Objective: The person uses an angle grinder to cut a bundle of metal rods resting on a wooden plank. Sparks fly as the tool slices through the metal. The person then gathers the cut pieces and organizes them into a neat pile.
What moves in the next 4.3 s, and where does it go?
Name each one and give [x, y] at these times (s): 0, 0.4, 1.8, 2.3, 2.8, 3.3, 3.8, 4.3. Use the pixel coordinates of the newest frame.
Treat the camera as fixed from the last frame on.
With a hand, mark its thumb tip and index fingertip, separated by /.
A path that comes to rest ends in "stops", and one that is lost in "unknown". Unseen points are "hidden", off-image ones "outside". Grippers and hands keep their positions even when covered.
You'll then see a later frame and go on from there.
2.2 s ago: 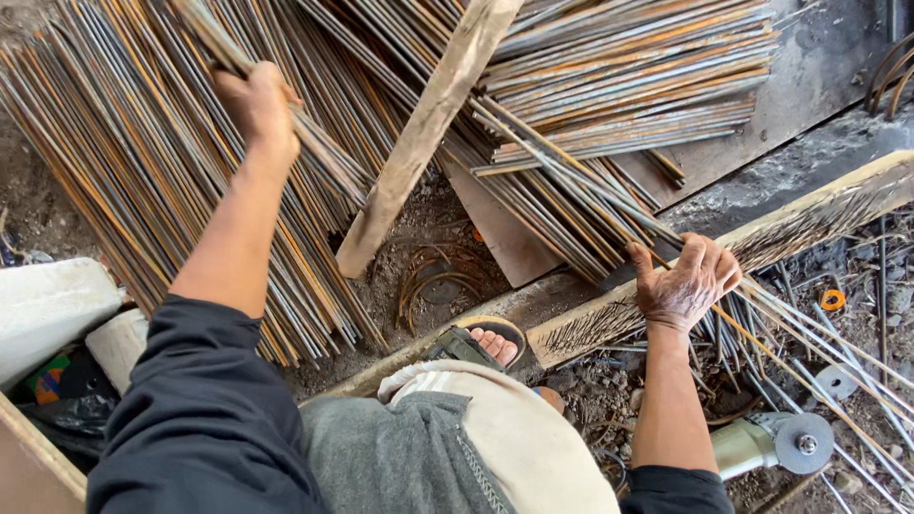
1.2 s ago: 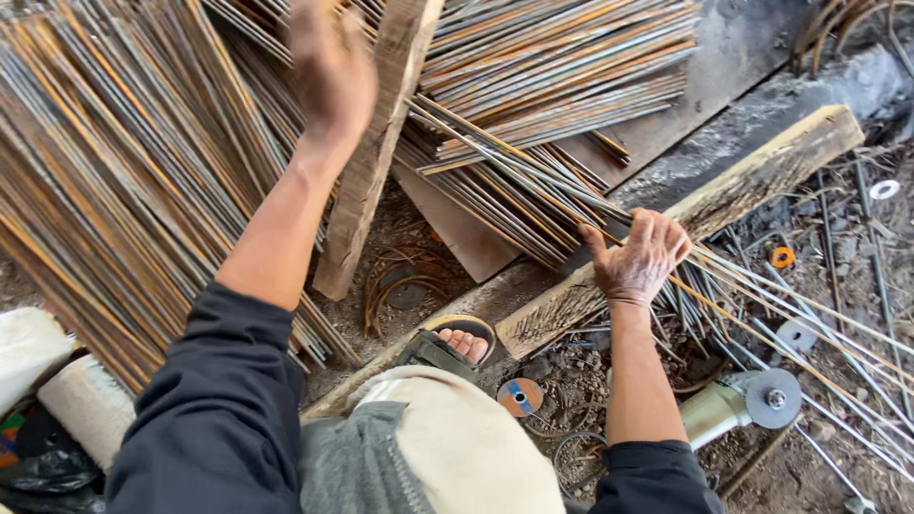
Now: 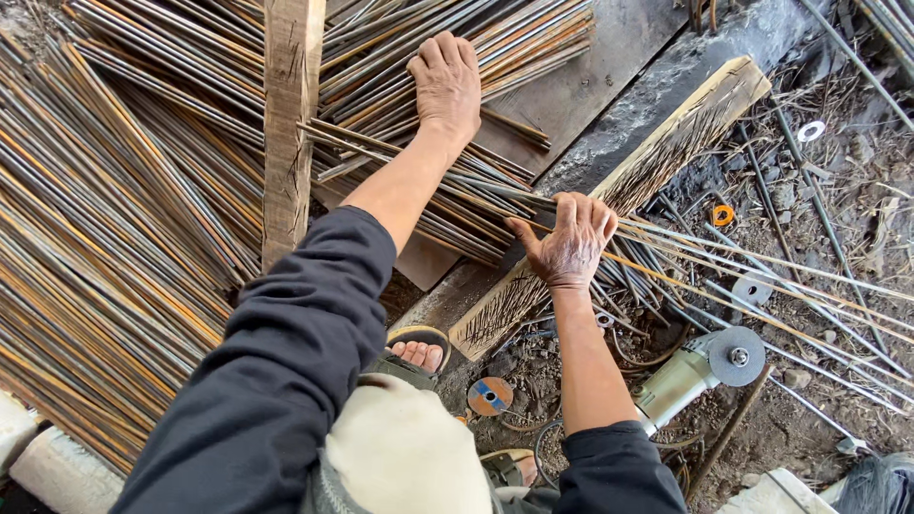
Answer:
short wooden plank: [290, 128] [290, 128] [290, 128] [290, 128] [290, 128] [290, 128] [290, 128] [282, 156]
bundle of long metal rods: [586, 221] [588, 222] [575, 219] [566, 223] [563, 223] [566, 226] [572, 223] [587, 225]
handful of short metal rods: [454, 69] [457, 73] [173, 104] [126, 166] [161, 179] [143, 199] [158, 205] hidden
left hand: [465, 102]/[448, 44] [457, 102]/[457, 58] [192, 40]/outside [108, 150]/[81, 136] [193, 181]/[110, 169] [191, 203]/[121, 197] [273, 284]/[249, 253] [311, 211]/[271, 208]

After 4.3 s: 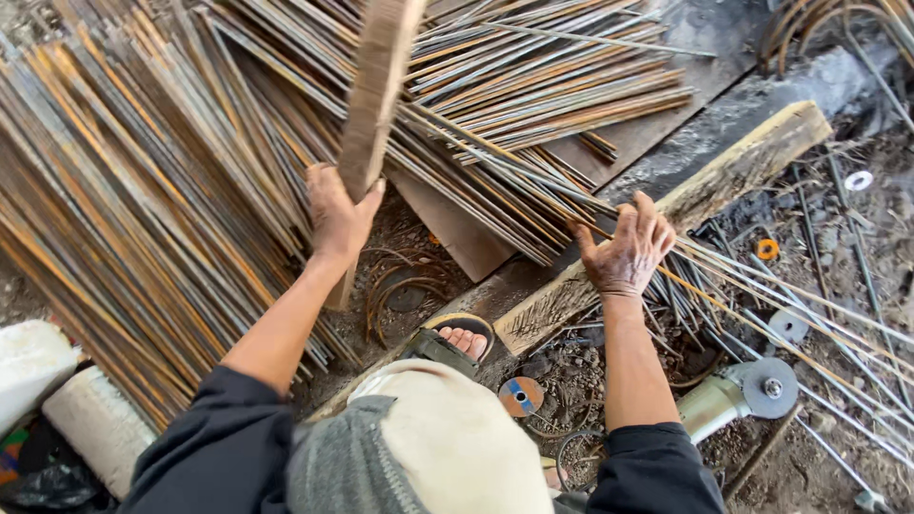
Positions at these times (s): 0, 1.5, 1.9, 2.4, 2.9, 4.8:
short wooden plank: [366, 136] [514, 307] stops
bundle of long metal rods: [640, 233] [630, 265] [628, 265] [621, 265] [617, 262] [632, 261]
handful of short metal rods: hidden [540, 94] [539, 127] [385, 51] [241, 142] hidden
left hand: [384, 189]/[348, 181] [523, 91]/[529, 81] [532, 116]/[536, 115] [403, 41]/outside [266, 153]/[242, 146] [523, 43]/outside
right hand: [575, 227]/[619, 211] [562, 254]/[594, 238] stops

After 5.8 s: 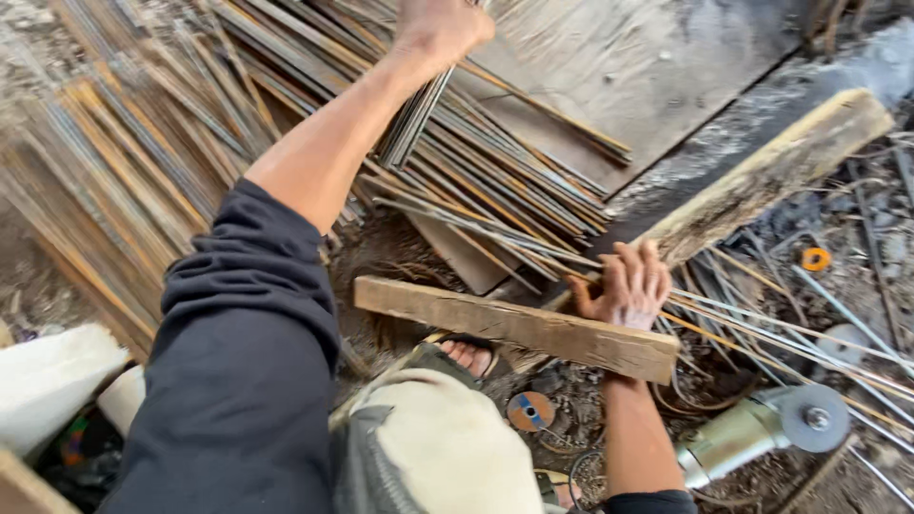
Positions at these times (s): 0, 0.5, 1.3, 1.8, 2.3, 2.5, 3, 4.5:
short wooden plank: [514, 326] [514, 326] [514, 326] [514, 326] [514, 326] [514, 326] [492, 337] [426, 202]
bundle of long metal rods: [638, 283] [599, 312] [589, 315] [667, 346] [760, 456] [689, 457] [689, 457] [627, 269]
handful of short metal rods: [450, 36] [202, 141] [283, 135] hidden hidden hidden hidden hidden
single short rusty rod: hidden hidden hidden [273, 137] [559, 277] [547, 255] [386, 195] hidden
left hand: [466, 32]/outside [216, 126]/[187, 124] [301, 136]/[308, 131] [280, 145]/[271, 126] [492, 255]/[471, 262] [477, 275]/[472, 269] [346, 244]/[355, 250] [532, 234]/[530, 220]
right hand: [570, 275]/[605, 261] [575, 275]/[612, 261] [576, 276]/[614, 260] [668, 299]/[711, 285] [719, 363]/[757, 351] [599, 420]/[621, 372] [584, 450]/[607, 414] [595, 239]/[608, 240]

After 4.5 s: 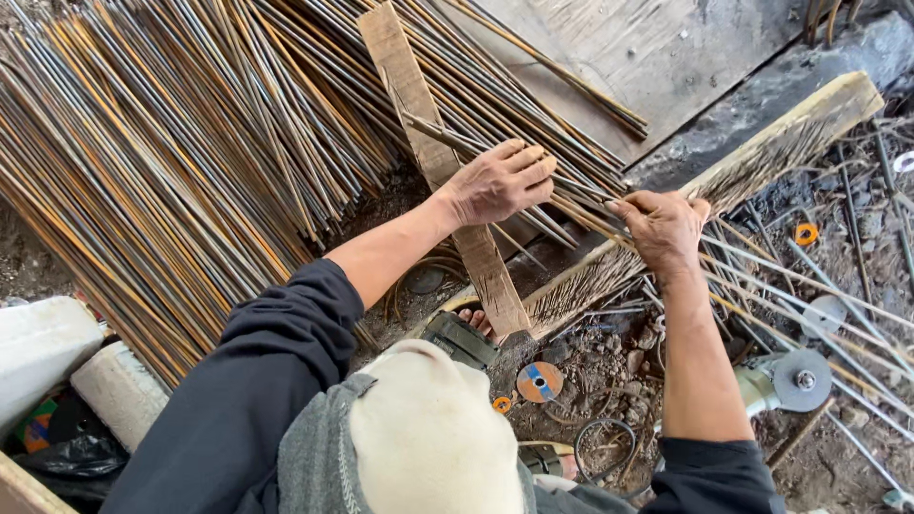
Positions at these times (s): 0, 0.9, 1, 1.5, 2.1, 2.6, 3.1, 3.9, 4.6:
bundle of long metal rods: [657, 218] [628, 211] [625, 208] [626, 209] [621, 208] [619, 214] [611, 205] stops
left hand: [553, 194]/[551, 181] [542, 178]/[537, 174] [540, 177]/[537, 172] [524, 177]/[518, 162] [474, 148]/[481, 156] [471, 144]/[473, 155] [473, 139]/[473, 138] stops
right hand: [609, 204]/[620, 205] [583, 197]/[593, 207] [585, 192]/[594, 204] [574, 218]/[589, 180] [571, 198]/[587, 187] [572, 196]/[586, 188] [582, 194]/[582, 190] [573, 194]/[568, 192] [568, 177]/[571, 177]

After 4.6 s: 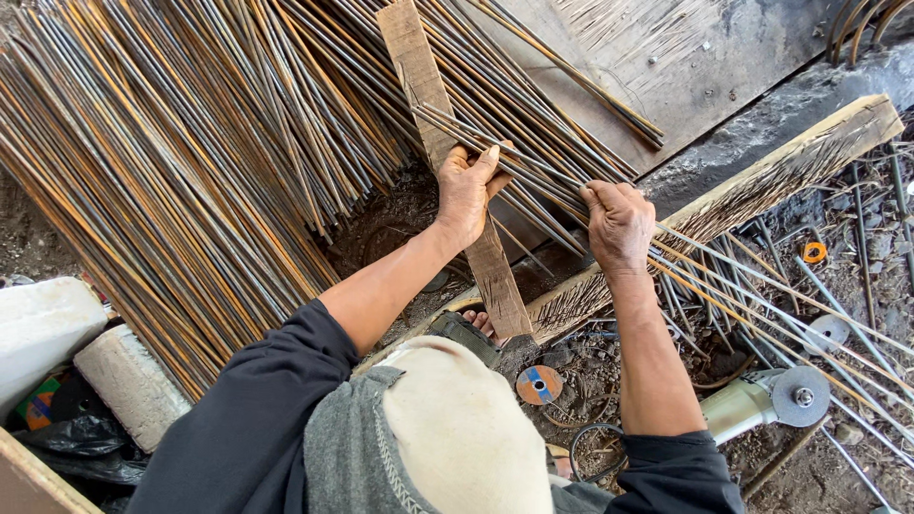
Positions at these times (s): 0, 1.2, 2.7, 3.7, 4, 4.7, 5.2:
bundle of long metal rods: [628, 221] [625, 231] [680, 253] [704, 263] [717, 254] [709, 280] [716, 288]
pale green angle grinder: [745, 404] [745, 404] [745, 404] [745, 404] [745, 404] [751, 420] [773, 438]
left hand: [494, 148]/[488, 145] [438, 149]/[430, 145] [552, 173]/[512, 179] [557, 198]/[516, 172] [570, 193]/[526, 162] [547, 208]/[513, 181] [558, 213]/[522, 178]
right hand: [583, 187]/[586, 187] [555, 206]/[575, 185] [574, 210]/[582, 208] [583, 301]/[597, 301] [684, 333]/[702, 341] [702, 400]/[763, 451] [767, 448]/[760, 429]

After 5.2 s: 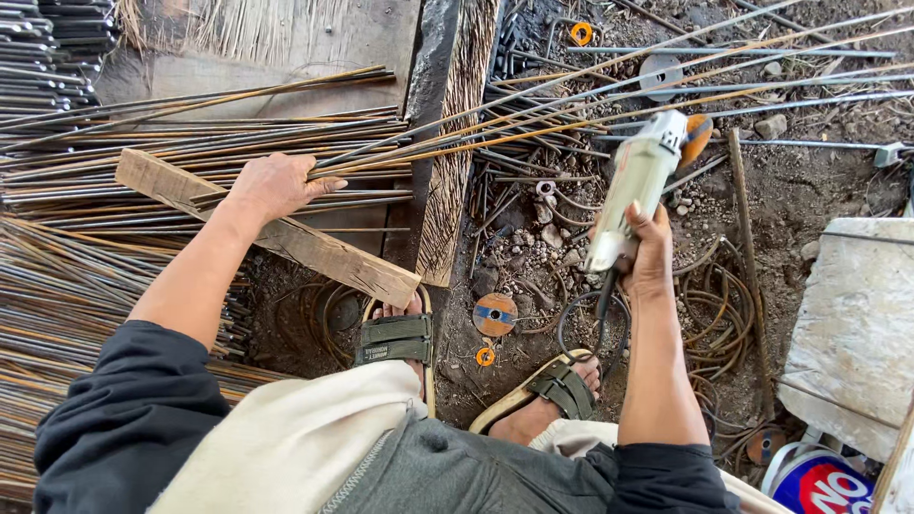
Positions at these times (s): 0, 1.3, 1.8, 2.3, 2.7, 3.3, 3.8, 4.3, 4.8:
bundle of long metal rods: [486, 126] [484, 138] [489, 137] [490, 135] [493, 133] [498, 128] stops
pale green angle grinder: [638, 186] [517, 174] [449, 171] [447, 172] [447, 175] [457, 191] [454, 185] [452, 178] [459, 198]
left hand: [341, 184]/[305, 185] [431, 211]/[414, 184] [397, 171]/[366, 166] [396, 166]/[366, 166] [392, 166]/[367, 169] [381, 170]/[369, 171] [382, 171]/[371, 172] [383, 175]/[371, 172] [378, 179]/[367, 171]
right hand: [627, 197]/[632, 189] [480, 224]/[529, 168] [434, 227]/[471, 170] [433, 226]/[466, 172] [434, 227]/[467, 173] [443, 243]/[472, 187] [436, 235]/[468, 182] [434, 229]/[463, 174] [445, 249]/[474, 194]

